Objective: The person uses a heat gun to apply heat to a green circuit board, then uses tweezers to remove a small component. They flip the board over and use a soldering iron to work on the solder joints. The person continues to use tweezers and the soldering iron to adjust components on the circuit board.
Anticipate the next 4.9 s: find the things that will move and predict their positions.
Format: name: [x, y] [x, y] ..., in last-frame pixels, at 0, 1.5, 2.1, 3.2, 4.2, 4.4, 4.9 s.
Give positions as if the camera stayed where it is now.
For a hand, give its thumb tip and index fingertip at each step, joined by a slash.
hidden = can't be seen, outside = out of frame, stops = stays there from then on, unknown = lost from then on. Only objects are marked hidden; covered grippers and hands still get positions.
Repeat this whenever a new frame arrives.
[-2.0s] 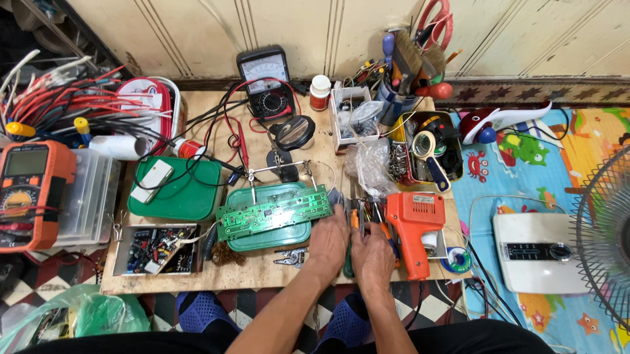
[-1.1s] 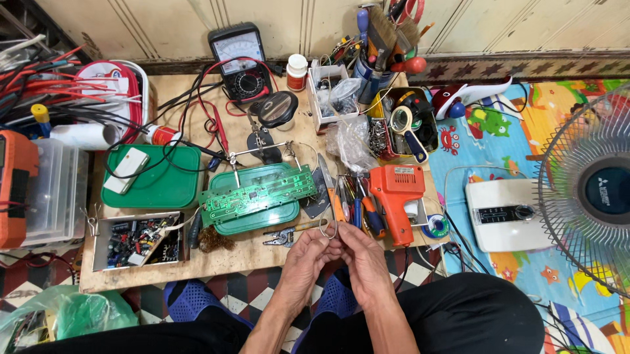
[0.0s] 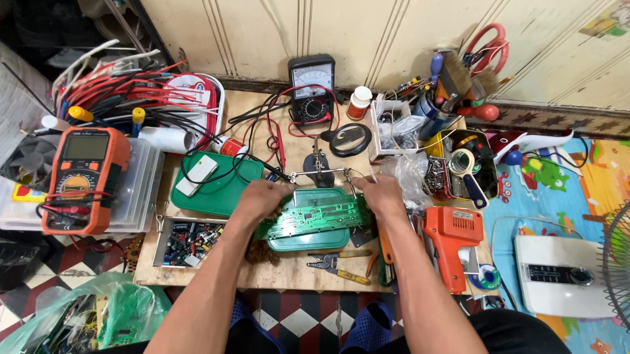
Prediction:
long green circuit board: [315, 215] [316, 226] [311, 236] [292, 207] [292, 200] [312, 202] [273, 174]
coiled solder wire: [356, 175] [359, 180] [360, 180] [316, 248] [312, 241] [326, 238] [288, 225]
left hand: [292, 189]/[286, 197] [303, 212]/[295, 213] [300, 224]/[299, 226] [255, 234]/[263, 233] [259, 222]/[261, 221] [243, 216]/[252, 209] [215, 255]/[214, 240]
right hand: [355, 181]/[361, 183] [352, 192]/[354, 201] [352, 189]/[353, 198] [280, 253]/[295, 266] [286, 248]/[283, 248] [289, 245]/[290, 261] [241, 236]/[244, 252]

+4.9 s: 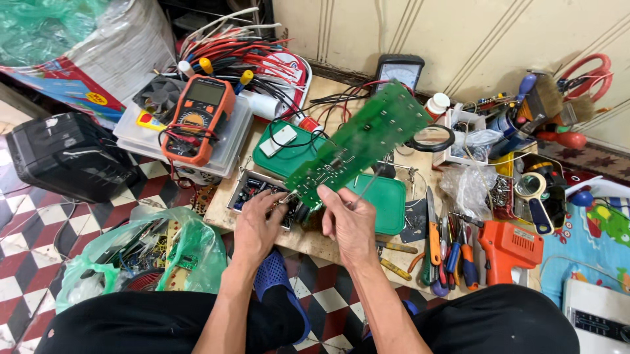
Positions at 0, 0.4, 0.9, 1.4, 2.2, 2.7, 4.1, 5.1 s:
long green circuit board: [359, 145] [399, 92] [444, 151] [420, 134] [379, 204] [376, 206] [372, 200] [370, 200]
coiled solder wire: [364, 191] [410, 165] [476, 191] [438, 171] [401, 194] [433, 175] [429, 173] [406, 217]
small tan and green circuit board with ribbon cable: [276, 206] [316, 206] [386, 260] [417, 254] stops
left hand: [284, 208]/[285, 194] [312, 212]/[309, 206] [374, 240]/[386, 242] [399, 237]/[412, 236] [366, 207]/[356, 210] [376, 207]/[370, 212] [373, 205]/[369, 210] [363, 169]/[356, 172]
right hand: [321, 191]/[321, 205] [353, 166]/[375, 199] [430, 183]/[420, 186] [423, 177]/[432, 200] [407, 216]/[408, 213] [426, 185]/[423, 194] [408, 180]/[413, 193] [374, 205]/[369, 211]

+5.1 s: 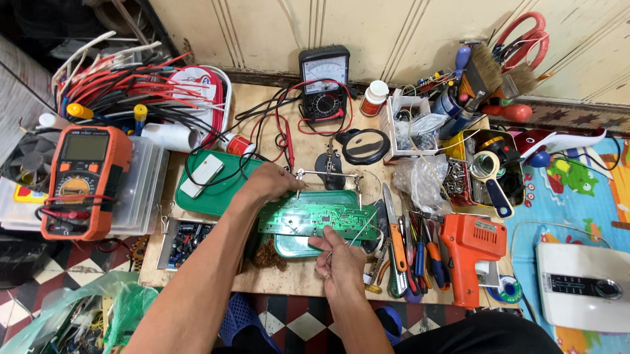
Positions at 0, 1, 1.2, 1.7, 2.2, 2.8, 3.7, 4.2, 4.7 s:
coiled solder wire: [360, 232] [357, 242] [356, 244] [355, 243] [357, 241] [351, 314] [378, 271] [351, 258] [338, 263]
left hand: [307, 184]/[300, 188] [305, 188]/[298, 186] [303, 186]/[295, 183] [303, 187]/[296, 184] [294, 179]/[287, 181] [303, 295]/[304, 265] [235, 283]/[243, 275] [246, 280]/[254, 271] [259, 283]/[266, 276]
right hand: [323, 227]/[320, 232] [330, 232]/[326, 236] [330, 232]/[325, 236] [329, 230]/[324, 233] [330, 234]/[327, 234] [334, 314]/[320, 334] [361, 272]/[352, 295] [311, 256]/[303, 260] [296, 269]/[286, 275]

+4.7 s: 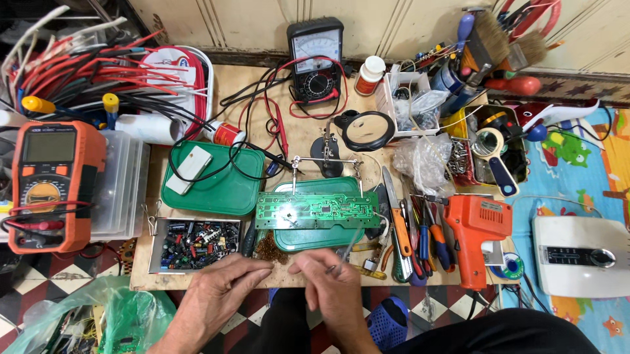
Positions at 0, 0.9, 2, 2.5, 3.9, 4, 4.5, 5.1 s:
coiled solder wire: [346, 251] [369, 243] [367, 250] [377, 242] [358, 239] stops
left hand: [265, 278]/[272, 270] [250, 265]/[257, 258] [311, 240]/[314, 236] [309, 240]/[312, 239] [302, 219]/[301, 221] stops
right hand: [303, 260]/[293, 267] [328, 235]/[318, 242] [325, 236]/[316, 239] [334, 231]/[326, 235] [336, 238]/[344, 216] stops

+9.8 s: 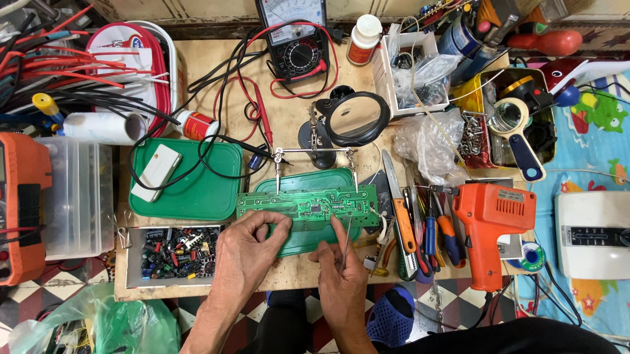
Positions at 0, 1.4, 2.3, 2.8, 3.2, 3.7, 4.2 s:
left hand: [286, 224]/[286, 230] [286, 224]/[287, 230] [287, 224]/[288, 230] [287, 227]/[289, 232] [287, 227]/[290, 230] [286, 252]/[290, 253] [279, 277]/[283, 282]
right hand: [323, 245]/[335, 217] [324, 245]/[335, 218] [324, 245]/[335, 218] [323, 245]/[335, 218] [325, 247]/[335, 220] [305, 255]/[312, 221] [305, 266]/[297, 272]

